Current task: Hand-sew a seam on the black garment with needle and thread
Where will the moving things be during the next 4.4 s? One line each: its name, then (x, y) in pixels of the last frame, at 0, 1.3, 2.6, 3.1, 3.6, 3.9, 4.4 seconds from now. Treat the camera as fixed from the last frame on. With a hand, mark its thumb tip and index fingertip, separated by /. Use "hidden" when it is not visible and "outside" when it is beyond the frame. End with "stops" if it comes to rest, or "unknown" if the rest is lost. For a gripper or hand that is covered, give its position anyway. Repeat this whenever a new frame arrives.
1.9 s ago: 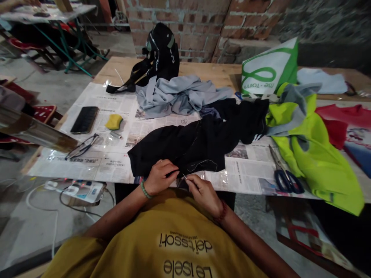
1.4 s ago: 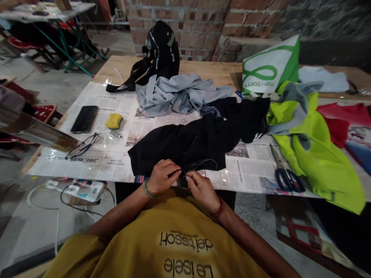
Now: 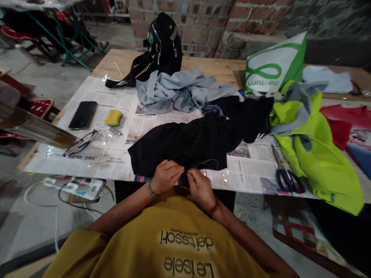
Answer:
sewing needle with thread: (186, 171) (186, 168) (186, 168) (189, 165) (188, 166) (188, 164) (189, 161)
right hand: (189, 174)/(184, 175) (207, 166)/(207, 158) (187, 168)/(186, 169) (194, 160)/(193, 163) (192, 162)/(191, 163) (191, 160)/(190, 162) (193, 157)/(192, 159)

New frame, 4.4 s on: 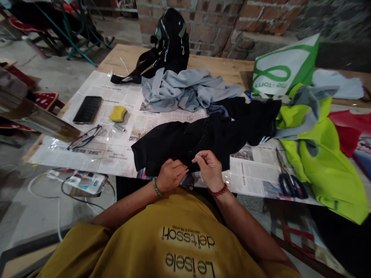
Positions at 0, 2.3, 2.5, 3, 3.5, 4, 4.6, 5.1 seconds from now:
sewing needle with thread: (192, 161) hidden (205, 152) (210, 157) (210, 157) (214, 160) (203, 169) (198, 180)
left hand: (188, 170)/(188, 170) (188, 172)/(188, 171) (189, 171)/(188, 171) (171, 164)/(172, 164) (158, 157)/(163, 153) (187, 166)/(189, 163) (186, 184)/(189, 184) (188, 188)/(191, 188)

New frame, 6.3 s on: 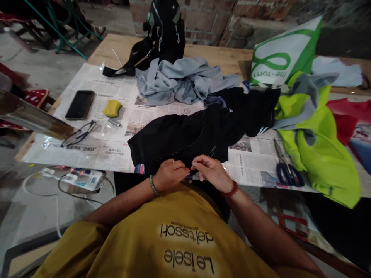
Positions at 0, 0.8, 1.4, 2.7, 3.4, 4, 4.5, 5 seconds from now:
black garment: (199, 134) (200, 130) (204, 129) stops
sewing needle with thread: (191, 167) (187, 159) (205, 155) (192, 153) (190, 152) (189, 151) (189, 148) (199, 142)
left hand: (187, 172)/(189, 172) (186, 160)/(187, 161) (185, 142)/(182, 142) (193, 156)/(190, 156) (194, 155)/(191, 157) (192, 153)/(190, 155) (189, 151)/(186, 156) (190, 150)/(183, 157)
right hand: (193, 162)/(192, 164) (188, 157)/(191, 164) (208, 159)/(203, 155) (195, 155)/(193, 154) (194, 152)/(192, 153) (193, 154)/(189, 154) (194, 150)/(189, 152) (207, 136)/(204, 138)

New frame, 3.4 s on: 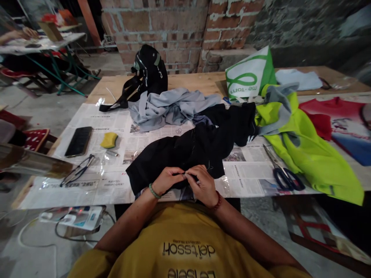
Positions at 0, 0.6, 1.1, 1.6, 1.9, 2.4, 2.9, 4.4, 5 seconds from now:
sewing needle with thread: (184, 175) (183, 174) (183, 171) (190, 164) (211, 150) (281, 131) (320, 126) (208, 159) (184, 187)
left hand: (188, 177)/(187, 178) (187, 175)/(186, 176) (184, 172)/(182, 178) (185, 172)/(180, 179) (185, 172)/(181, 179) (185, 172)/(182, 179) (185, 172)/(182, 178) (178, 180)/(179, 181) (178, 179)/(179, 179)
right hand: (188, 174)/(186, 175) (187, 176)/(183, 177) (187, 172)/(184, 174) (196, 158)/(194, 159) (218, 145)/(215, 146) (288, 129)/(286, 130) (347, 122)/(344, 125) (209, 163)/(206, 158) (189, 189)/(185, 189)

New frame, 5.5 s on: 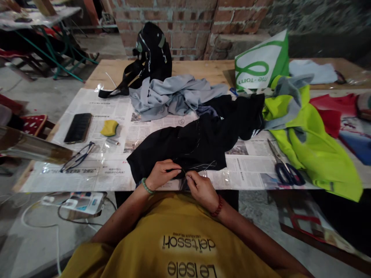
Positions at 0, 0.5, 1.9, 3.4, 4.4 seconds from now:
sewing needle with thread: (184, 173) (185, 173) (182, 174) (183, 168) (187, 154)
right hand: (189, 177)/(185, 179) (189, 175)/(186, 177) (184, 177)/(183, 179) (187, 165)/(185, 168) (189, 150)/(189, 151)

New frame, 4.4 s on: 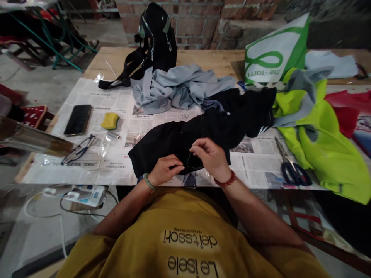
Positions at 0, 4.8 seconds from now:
sewing needle with thread: (191, 151) (200, 133)
left hand: (184, 167)/(184, 167) (160, 166)/(163, 157)
right hand: (193, 147)/(192, 148) (201, 132)/(199, 131)

